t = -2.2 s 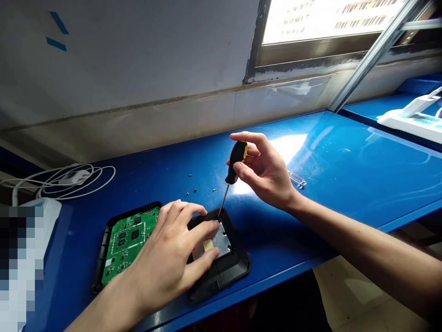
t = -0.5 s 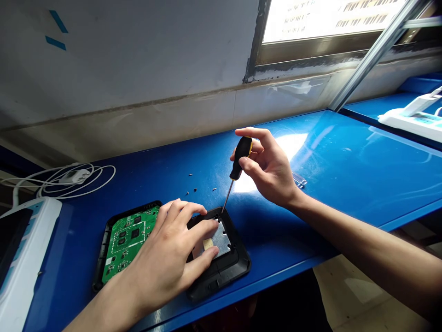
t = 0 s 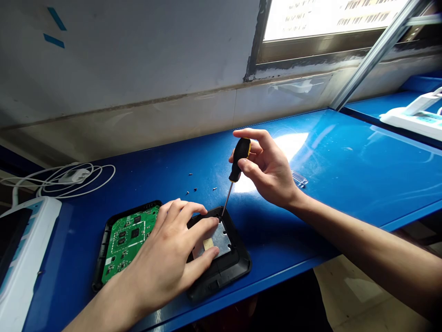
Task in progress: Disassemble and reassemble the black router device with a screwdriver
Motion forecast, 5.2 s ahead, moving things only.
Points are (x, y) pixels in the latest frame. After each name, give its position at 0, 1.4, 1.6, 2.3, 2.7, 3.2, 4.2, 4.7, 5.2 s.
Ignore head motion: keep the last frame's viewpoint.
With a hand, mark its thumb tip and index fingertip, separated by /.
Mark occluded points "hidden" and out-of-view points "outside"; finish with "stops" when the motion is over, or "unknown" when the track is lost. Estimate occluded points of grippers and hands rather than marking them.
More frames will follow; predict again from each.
black and yellow screwdriver: (238, 164) (216, 177) (213, 176) (213, 195) (213, 198) (215, 187) (213, 186) (218, 196) (217, 190)
left hand: (209, 241)/(218, 225) (209, 242)/(215, 228) (211, 242)/(215, 229) (214, 244)/(213, 231) (217, 250)/(213, 231) (217, 249)/(212, 232) (217, 251)/(211, 233) (218, 250)/(212, 233) (215, 250)/(217, 230)
right hand: (233, 161)/(236, 136) (200, 202)/(195, 161) (214, 181)/(194, 151) (212, 209)/(195, 169) (205, 210)/(201, 177) (242, 166)/(205, 147) (212, 187)/(209, 139) (214, 199)/(209, 165) (245, 173)/(207, 153)

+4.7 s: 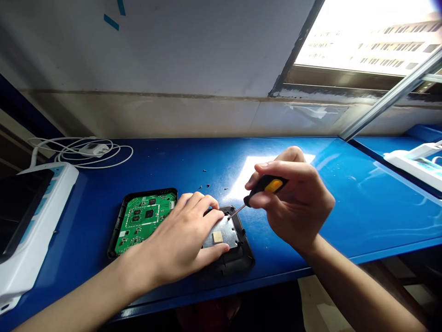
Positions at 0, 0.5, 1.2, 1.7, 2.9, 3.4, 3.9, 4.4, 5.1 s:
black and yellow screwdriver: (258, 191) (256, 186) (253, 185) (254, 186) (247, 165) (262, 162) (252, 175) (249, 181) (248, 183)
small dark screw: (208, 184) (208, 184) (208, 184) (208, 184) (209, 186) (221, 196) (231, 222) (231, 236) (230, 237)
left hand: (225, 244)/(222, 227) (223, 243)/(226, 226) (222, 242)/(228, 226) (221, 242)/(228, 225) (223, 249)/(231, 225) (219, 243)/(225, 227) (216, 236)/(221, 225) (218, 241)/(224, 227) (221, 246)/(228, 234)
right hand: (251, 193)/(258, 163) (283, 176)/(257, 153) (258, 180)/(253, 154) (256, 183)/(249, 165) (249, 160)/(256, 149) (272, 149)/(275, 138) (253, 156)/(249, 148) (251, 161)/(245, 155) (250, 164)/(245, 158)

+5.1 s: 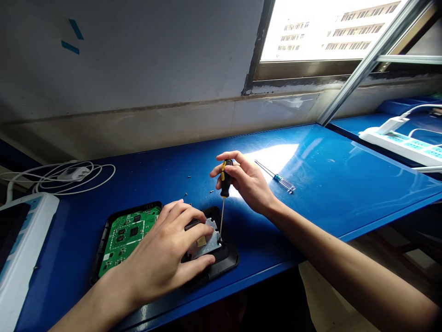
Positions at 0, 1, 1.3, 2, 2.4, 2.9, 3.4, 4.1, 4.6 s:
left hand: (208, 251)/(213, 237) (214, 258)/(220, 247) (216, 261)/(223, 250) (215, 258)/(226, 248) (216, 261)/(225, 248) stops

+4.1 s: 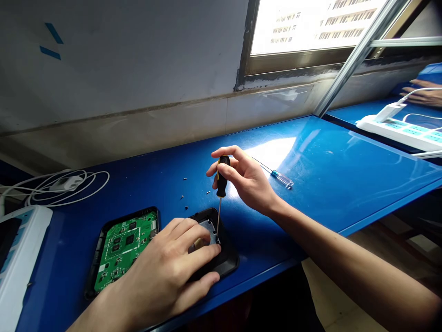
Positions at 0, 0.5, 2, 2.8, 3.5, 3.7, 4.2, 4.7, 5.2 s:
left hand: (213, 264)/(222, 251) (212, 266)/(222, 253) (216, 266)/(223, 251) (213, 261)/(222, 248) (214, 259)/(222, 245) stops
right hand: (216, 164)/(214, 158) (216, 164)/(213, 158) (217, 171)/(213, 160) (218, 169)/(215, 160) (221, 168)/(218, 159) (221, 170)/(217, 160) (220, 173)/(216, 161) stops

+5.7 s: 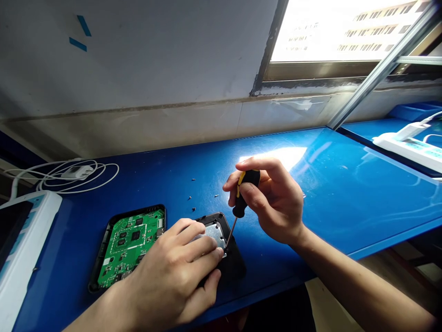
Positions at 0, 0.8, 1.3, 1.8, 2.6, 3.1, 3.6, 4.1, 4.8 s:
black and yellow screwdriver: (242, 200) (236, 201) (235, 212) (235, 209) (252, 224) (244, 234) (237, 232) (235, 246) (244, 245)
small dark screw: hidden (225, 252) (221, 256) (221, 259) (212, 271) (205, 284) (203, 285) (195, 290) (197, 281)
left hand: (219, 262)/(229, 255) (208, 242)/(215, 248) (203, 229)/(207, 234) (203, 230)/(206, 234) (204, 233)/(206, 235) (203, 231)/(205, 231) (214, 255)/(210, 228) (206, 240)/(210, 227) (205, 236)/(208, 224)
right hand: (241, 186)/(238, 171) (236, 203)/(229, 161) (237, 216)/(230, 182) (238, 203)/(232, 182) (263, 219)/(270, 197) (269, 229)/(245, 191) (260, 217)/(231, 182) (239, 236)/(220, 207) (276, 221)/(232, 192)

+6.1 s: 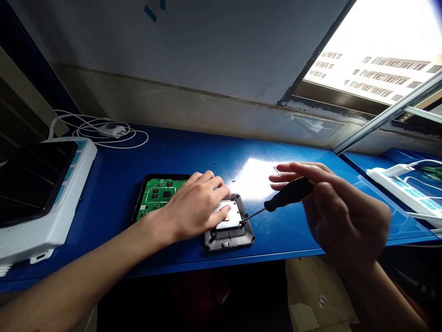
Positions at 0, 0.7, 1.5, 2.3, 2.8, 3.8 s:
left hand: (229, 206)/(228, 198) (229, 207)/(229, 198) (229, 206)/(229, 196) (229, 206)/(229, 197) (229, 209)/(229, 199) (209, 201)/(218, 214)
right hand: (312, 185)/(296, 169) (301, 195)/(304, 165) (302, 197)/(303, 175) (284, 199)/(296, 178) (283, 196)/(297, 177) (278, 199)/(287, 179)

